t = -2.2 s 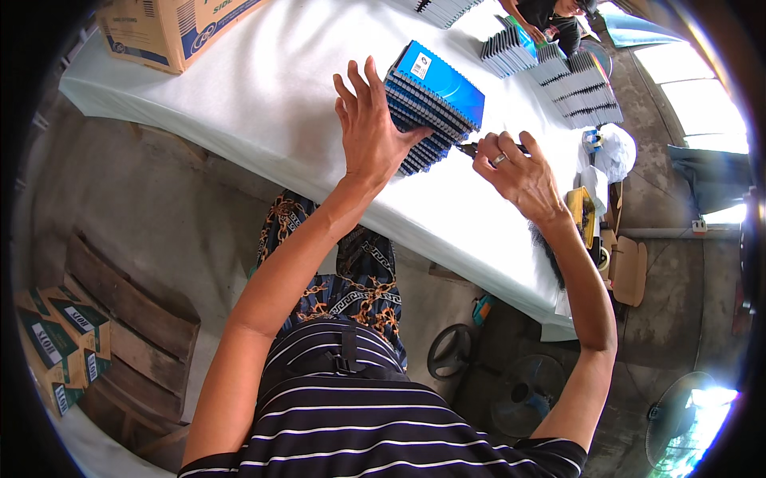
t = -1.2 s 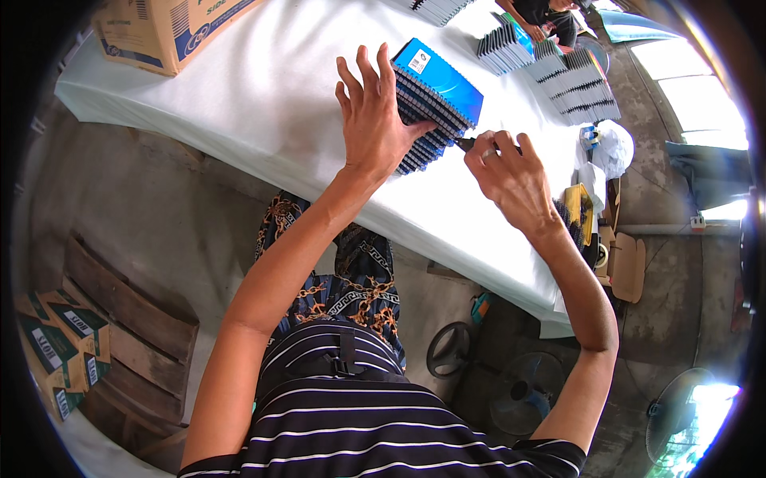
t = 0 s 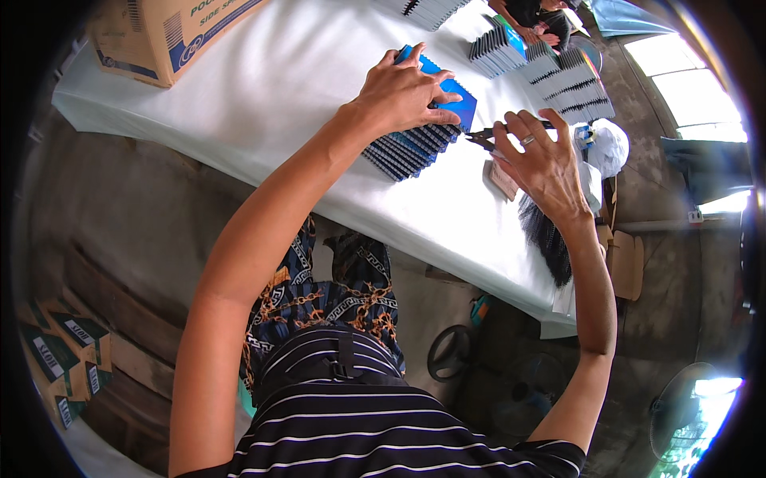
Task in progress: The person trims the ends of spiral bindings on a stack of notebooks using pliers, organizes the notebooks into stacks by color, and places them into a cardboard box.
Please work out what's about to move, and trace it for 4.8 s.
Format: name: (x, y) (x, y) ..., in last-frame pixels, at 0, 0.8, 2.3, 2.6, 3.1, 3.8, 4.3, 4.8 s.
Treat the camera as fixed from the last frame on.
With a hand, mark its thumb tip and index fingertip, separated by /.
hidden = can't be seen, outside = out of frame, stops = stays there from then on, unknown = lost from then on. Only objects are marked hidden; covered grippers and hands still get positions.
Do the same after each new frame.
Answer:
blue-handled pliers: (483, 137) (487, 136) (488, 153) (474, 224) stops
stack of blue spiral notebooks: (421, 124) (424, 124) (417, 122) (418, 108) (416, 115) (413, 136) (398, 139) (403, 116)
left hand: (458, 125)/(448, 98) (457, 128)/(449, 99) (452, 124)/(446, 99) (431, 15)/outside (396, 37)/(391, 58) (379, 92)/(372, 113) (423, 95)/(406, 119) (423, 85)/(399, 120)
right hand: (506, 151)/(500, 137) (511, 149)/(501, 133) (492, 169)/(505, 155) (471, 200)/(483, 180) (482, 134)/(433, 119) (436, 164)/(415, 150) (436, 212)/(448, 177) (345, 145)/(372, 109)

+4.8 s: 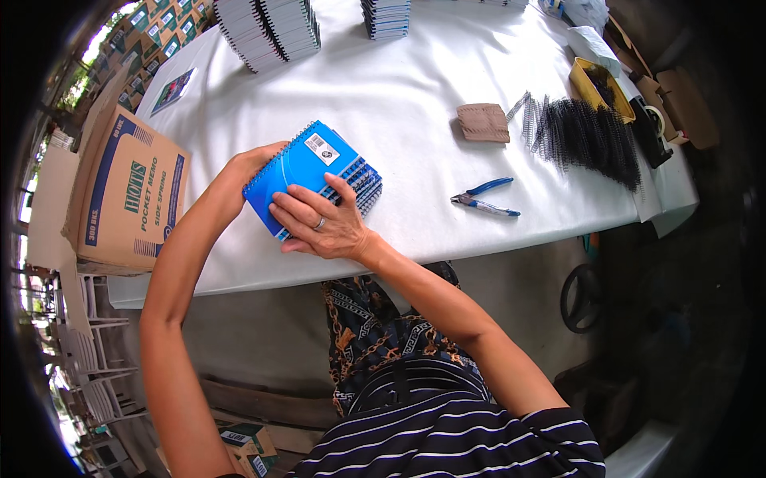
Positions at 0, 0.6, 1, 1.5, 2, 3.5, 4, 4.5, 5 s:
left hand: (311, 133)/(330, 170) (332, 117)/(338, 160) (323, 119)/(334, 153) (289, 94)/(295, 92) (319, 100)/(323, 143) (277, 95)/(276, 96) (296, 98)/(298, 100) (259, 103)/(285, 113) (259, 139)/(303, 167)
right hand: (279, 250)/(271, 210) (336, 288)/(351, 267) (348, 257)/(369, 238) (345, 261)/(346, 222) (325, 221)/(346, 225) (356, 237)/(374, 231) (438, 165)/(448, 177) (399, 214)/(376, 228) (398, 139)/(379, 173)

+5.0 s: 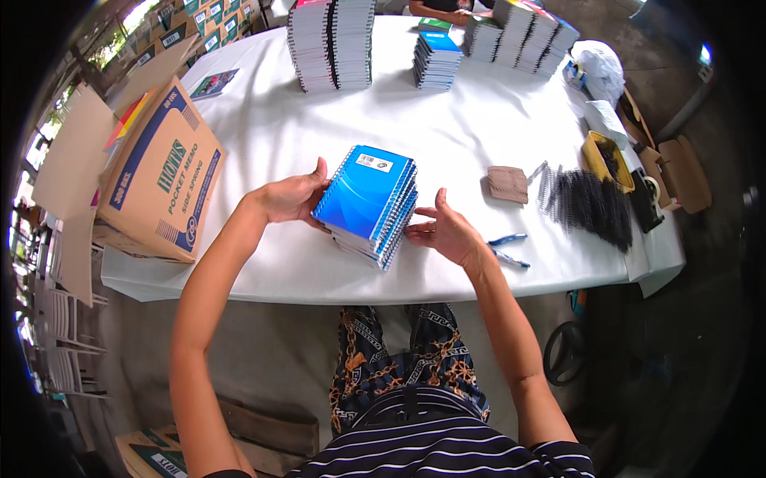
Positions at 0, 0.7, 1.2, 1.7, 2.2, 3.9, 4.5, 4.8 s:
stack of blue spiral notebooks: (367, 203) (378, 195) (377, 209) (380, 212) (368, 197) (376, 197) (372, 184) (375, 158)
small bunch of blue spiral notebooks: hidden hidden hidden hidden (414, 204) (439, 218) (448, 222) (447, 218)
single blue spiral notebook: hidden hidden hidden hidden hidden (379, 191) (378, 178) (392, 164)
left hand: (325, 158)/(351, 194) (354, 174)/(340, 175) (331, 184)/(332, 195) (336, 192)/(340, 193) (355, 200)/(358, 187) (379, 210)/(335, 171) (364, 193)/(333, 162) (378, 182)/(346, 149)
right hand: (441, 187)/(412, 214) (419, 180)/(412, 194) (411, 183)/(420, 198) (392, 196)/(411, 197) (424, 193)/(425, 200) (452, 209)/(439, 206) (465, 215)/(449, 202) (463, 211)/(445, 199)

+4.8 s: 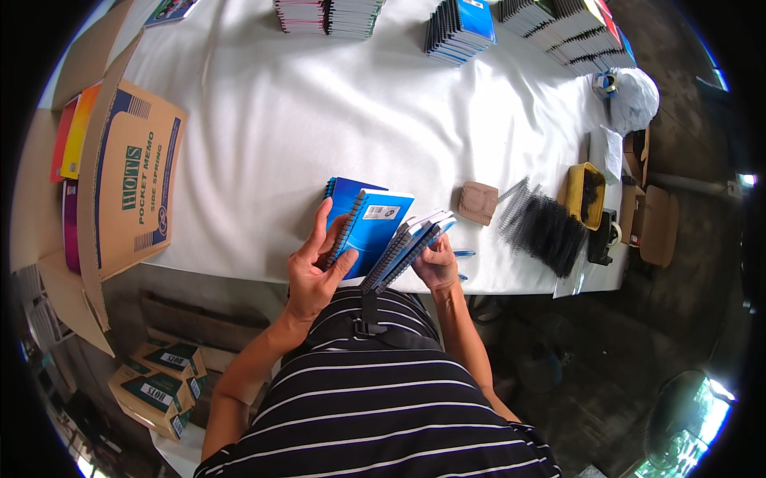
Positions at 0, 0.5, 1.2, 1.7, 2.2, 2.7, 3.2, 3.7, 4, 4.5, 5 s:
small bunch of blue spiral notebooks: (409, 250) (413, 253) (448, 244) (443, 222) (428, 144) (424, 144) (423, 148) stops
single blue spiral notebook: (371, 233) (388, 234) (397, 227) (431, 201) hidden hidden hidden hidden hidden hidden hidden
left hand: (355, 251)/(327, 198) (372, 262)/(347, 207) (393, 234)/(395, 169) (432, 243)/(405, 158) (410, 157)/(422, 91) (411, 153)/(428, 113) (403, 157)/(425, 127) (402, 157)/(423, 123) stops
right hand: (424, 254)/(413, 223) (431, 255)/(422, 225) (465, 251)/(459, 224) (457, 232)/(456, 209) (432, 160)/(450, 138) (422, 157)/(437, 136) stops

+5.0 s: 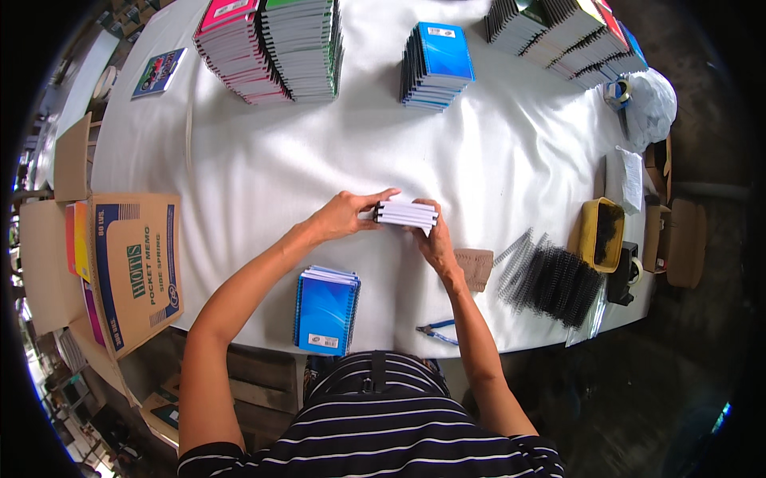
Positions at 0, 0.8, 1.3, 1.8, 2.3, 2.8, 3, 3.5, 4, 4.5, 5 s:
small bunch of blue spiral notebooks: (406, 215) (445, 166) (481, 60) (460, 65) (464, 55) (443, 55) stops
tall stack of pink spiral notebooks: (235, 49) (235, 49) (235, 49) (235, 49) (235, 49) (235, 49) (235, 49) (235, 49) (232, 39) (167, 88) (164, 85)
tall stack of green spiral notebooks: (302, 45) (302, 45) (302, 45) (302, 45) (302, 45) (302, 45) (302, 45) (302, 45) (313, 25) (236, 59) (224, 69)
left hand: (379, 230)/(400, 188) (401, 164)/(419, 168) (508, 81)/(503, 79) (487, 83)/(486, 81) (398, 74)/(396, 75) (391, 70)/(399, 73) (356, 101)/(356, 95) (222, 81)/(231, 78) (258, 68)/(266, 61) (206, 101)/(210, 90) (184, 132)/(191, 124)
right hand: (410, 227)/(416, 204) (463, 175)/(456, 142) (468, 40)/(446, 43) (453, 45)/(421, 45) (506, 34)/(482, 38) (448, 77)/(438, 70) (509, 76)/(493, 65) (389, 47)/(379, 53) (354, 51)/(355, 51) (300, 81)/(300, 82) (295, 91)/(295, 92)

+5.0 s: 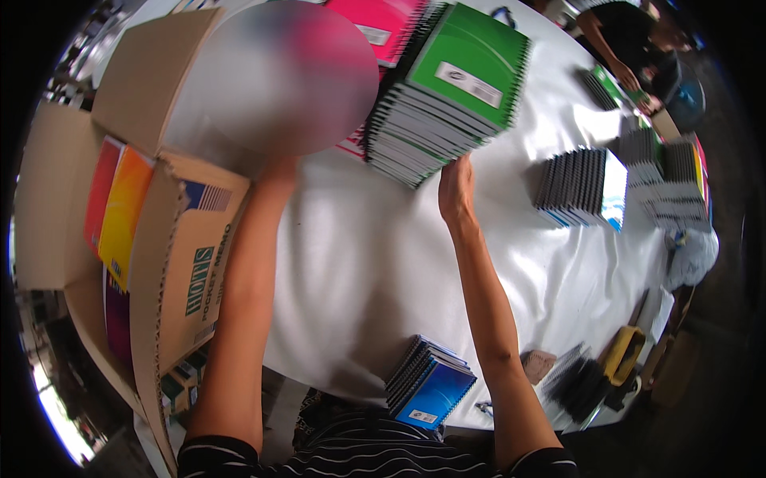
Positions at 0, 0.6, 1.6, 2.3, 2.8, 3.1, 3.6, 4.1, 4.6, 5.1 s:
stack of blue spiral notebooks: (430, 385) (430, 385) (430, 385) (435, 373) (483, 280) (493, 266) (483, 306) (483, 306) hidden hidden
small bunch of blue spiral notebooks: (612, 189) (612, 189) (550, 193) hidden hidden hidden hidden hidden hidden hidden
second stack of blue spiral notebooks: (577, 189) (577, 189) (532, 197) (540, 219) (540, 219) (540, 219) (540, 219) (540, 219) hidden hidden
tall stack of pink spiral notebooks: (365, 60) (329, 89) (329, 89) (329, 89) (329, 89) (329, 89) (329, 89) (329, 89) (329, 89) hidden
tall stack of green spiral notebooks: (445, 96) (417, 126) (417, 126) (417, 126) (417, 126) (417, 126) (417, 126) (417, 126) hidden hidden
left hand: (295, 116)/(301, 107) (499, 212)/(490, 188) (488, 202)/(490, 187) (418, 379)/(409, 349) (473, 283)/(470, 276) (484, 271)/(481, 255) outside (113, 355)/(70, 334) (131, 359)/(96, 333) (141, 382)/(108, 350)
right hand: (461, 146)/(445, 138) (589, 197)/(580, 187) (544, 215)/(538, 200) (459, 380)/(445, 358) (512, 287)/(481, 281) (522, 279)/(494, 272) (532, 326)/(534, 308) (145, 335)/(106, 319) (160, 362)/(152, 319) (134, 346)/(131, 315)

